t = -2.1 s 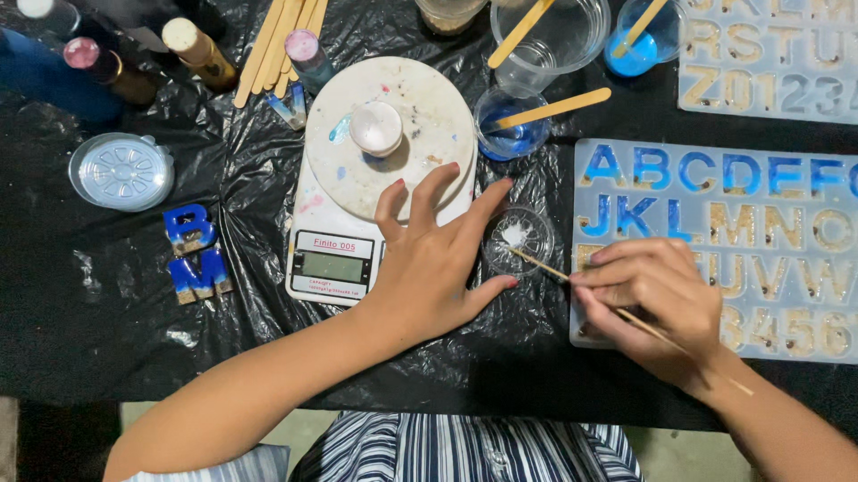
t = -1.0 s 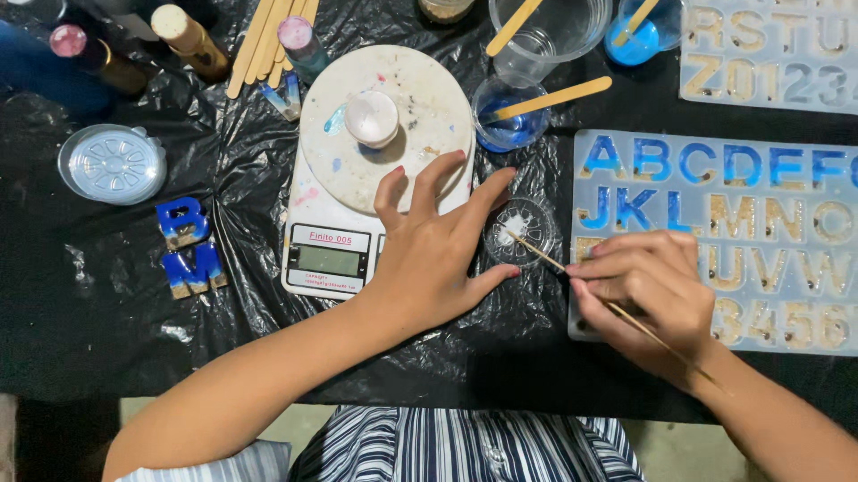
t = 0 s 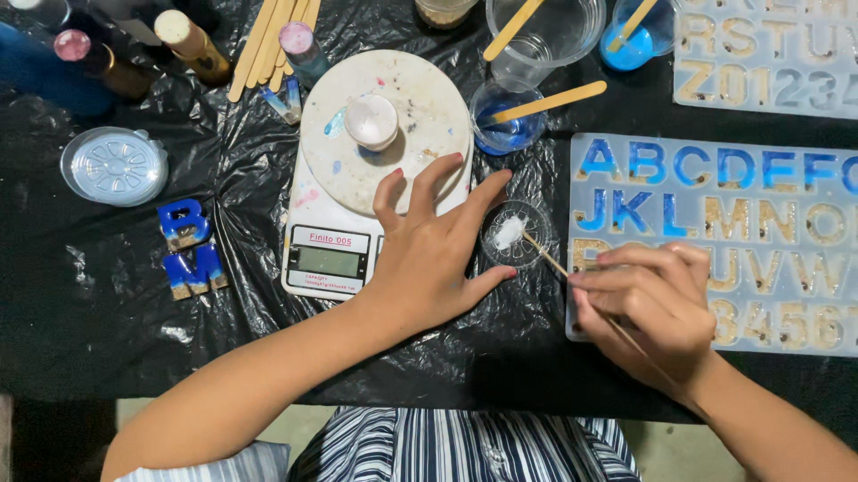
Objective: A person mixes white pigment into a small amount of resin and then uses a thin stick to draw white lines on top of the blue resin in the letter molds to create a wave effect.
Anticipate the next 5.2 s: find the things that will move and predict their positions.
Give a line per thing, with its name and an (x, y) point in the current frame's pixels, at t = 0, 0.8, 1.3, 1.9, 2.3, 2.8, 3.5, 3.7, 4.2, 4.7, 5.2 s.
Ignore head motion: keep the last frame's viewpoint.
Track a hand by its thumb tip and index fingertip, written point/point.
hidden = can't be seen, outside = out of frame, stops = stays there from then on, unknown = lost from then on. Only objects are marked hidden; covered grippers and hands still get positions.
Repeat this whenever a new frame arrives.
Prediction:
thin wooden skewer: (614, 325) (618, 334) (603, 315) (611, 333) (622, 322) (602, 306) (596, 304) (613, 321) (603, 326) (611, 348) (617, 352)
right hand: (575, 291)/(590, 305) (580, 295)/(613, 328) (561, 280)/(585, 301) (570, 299)/(592, 316) (579, 290)/(592, 300) (563, 273)/(589, 300) (553, 280)/(576, 298) (569, 289)/(596, 312) (568, 289)/(601, 322) (572, 311)/(595, 342) (581, 314)/(596, 347)

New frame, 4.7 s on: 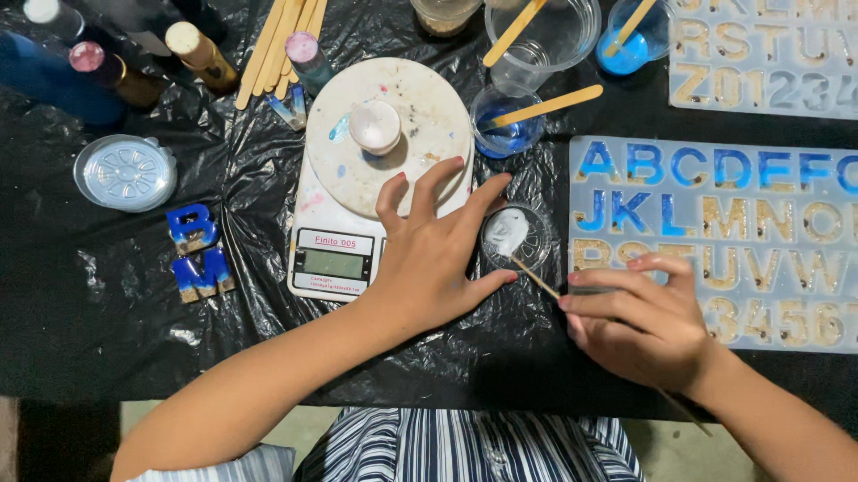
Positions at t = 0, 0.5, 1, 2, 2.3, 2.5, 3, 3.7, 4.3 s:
thin wooden skewer: (611, 345) (617, 349) (616, 304) (619, 322) (618, 312) (613, 342) (600, 343) (616, 341) (611, 338)
right hand: (572, 309)/(596, 339) (581, 312)/(596, 344) (584, 285)/(609, 310) (589, 299)/(622, 329) (592, 281)/(613, 312) (572, 301)/(591, 334) (564, 301)/(604, 347) (580, 299)/(611, 340) (575, 289)/(602, 328)

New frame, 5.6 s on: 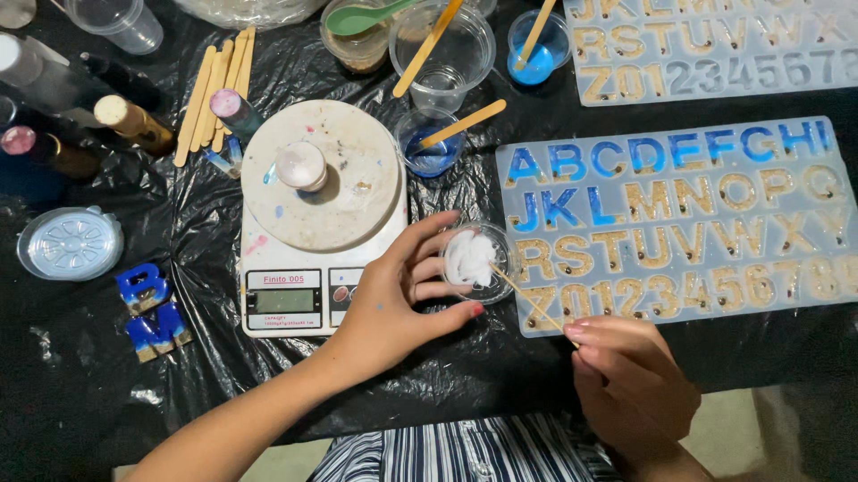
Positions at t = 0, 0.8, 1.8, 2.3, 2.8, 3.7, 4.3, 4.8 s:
thin wooden skewer: (578, 347) (570, 345) (599, 350) (604, 359) (597, 367) (604, 342) (611, 348) (616, 337)
small clear cup of white resin: (479, 262) (477, 268) (477, 269) (475, 266) (480, 272) (472, 263) (488, 284) (500, 298)
left hand: (476, 310)/(459, 219) (468, 315)/(467, 225) (469, 318)/(470, 227) (467, 313)/(464, 228) (469, 318)/(468, 230) (463, 309)/(461, 224) (470, 324)/(486, 239) (468, 329)/(486, 252)
right hand: (576, 350)/(574, 349) (566, 337)/(559, 328) (585, 329)/(583, 344) (588, 333)/(581, 358) (575, 343)/(564, 346) (596, 317)/(585, 336) (586, 335)/(614, 345) (602, 337)/(620, 339)

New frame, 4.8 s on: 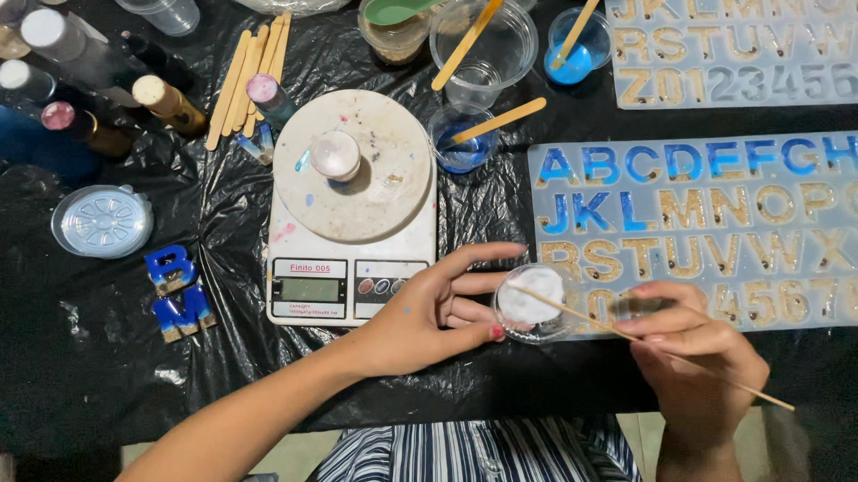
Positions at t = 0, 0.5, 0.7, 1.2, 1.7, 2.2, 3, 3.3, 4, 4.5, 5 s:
thin wooden skewer: (650, 345) (665, 344) (667, 358) (664, 357) (660, 338) (675, 353) (644, 359) (661, 355) (642, 345) (661, 353) (673, 342)
small clear cup of white resin: (534, 300) (536, 295) (533, 293) (527, 285) (530, 282) (528, 279) (523, 276) (523, 274) (523, 278) (527, 281) (520, 278)
left hand: (500, 329)/(521, 253) (493, 312)/(516, 258) (491, 305)/(516, 255) (491, 301)/(514, 244) (491, 300)/(513, 241) (489, 297)/(511, 237) (486, 295)/(506, 237) (485, 292)/(505, 235) (488, 295)/(509, 241) (491, 300)/(514, 243) (481, 294)/(503, 236)
right hand: (635, 344)/(654, 348) (647, 340)/(669, 346) (634, 347)/(658, 350) (614, 350)/(649, 349) (633, 332)/(656, 334) (639, 342)/(666, 348) (610, 350)/(638, 356) (616, 349)/(647, 347) (613, 340)/(639, 340) (615, 344)/(645, 349) (643, 337)/(664, 337)

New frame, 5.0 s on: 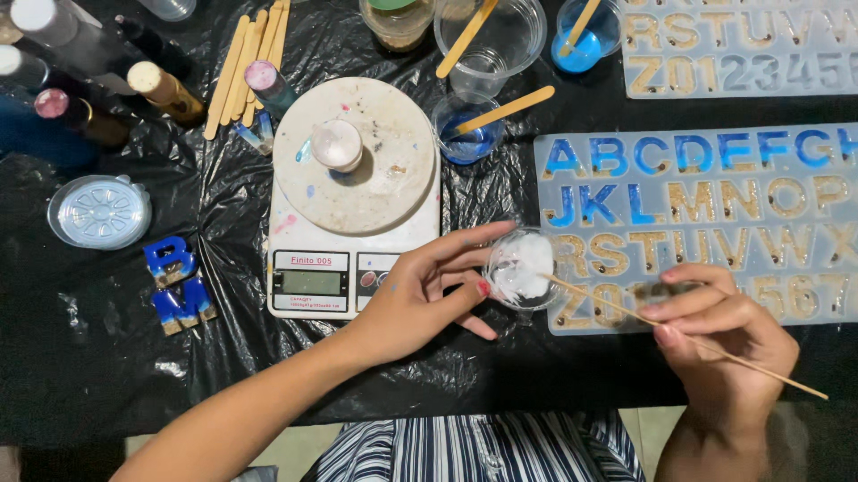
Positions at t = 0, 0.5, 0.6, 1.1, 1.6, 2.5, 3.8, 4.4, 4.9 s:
thin wooden skewer: (681, 335) (650, 341) (643, 325) (669, 341) (663, 343) (612, 346) (619, 343) (632, 348) (652, 346)
small clear cup of white resin: (524, 269) (525, 274) (530, 279) (521, 267) (521, 263) (503, 263) stops
left hand: (485, 285)/(508, 226) (488, 290)/(513, 229) (489, 294)/(516, 233) (489, 289)/(504, 234) (485, 290)/(506, 222) (474, 287)/(481, 221) (479, 330)/(513, 308) (277, 296)/(267, 274) (203, 330)/(158, 311)
right hand: (649, 329)/(672, 329) (614, 343)/(636, 336) (620, 316)/(640, 320) (636, 324)/(659, 335) (626, 336)/(652, 328) (591, 331)/(602, 337) (581, 323)/(597, 327) (597, 328)/(615, 331) (615, 321)/(641, 331)

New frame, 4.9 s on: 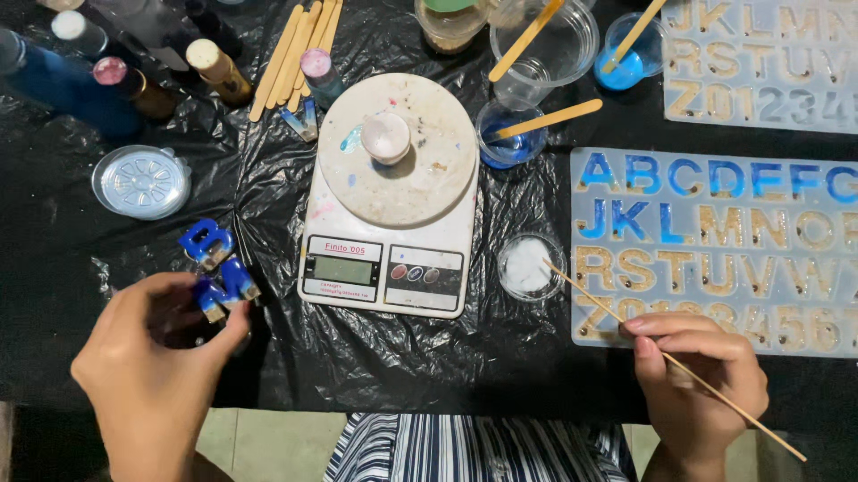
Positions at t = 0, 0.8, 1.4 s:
blue resin letter M keychain: (225, 288) (400, 210) (404, 200)
left hand: (230, 304)/(190, 280) (409, 235)/(387, 206) (411, 233)/(402, 209)

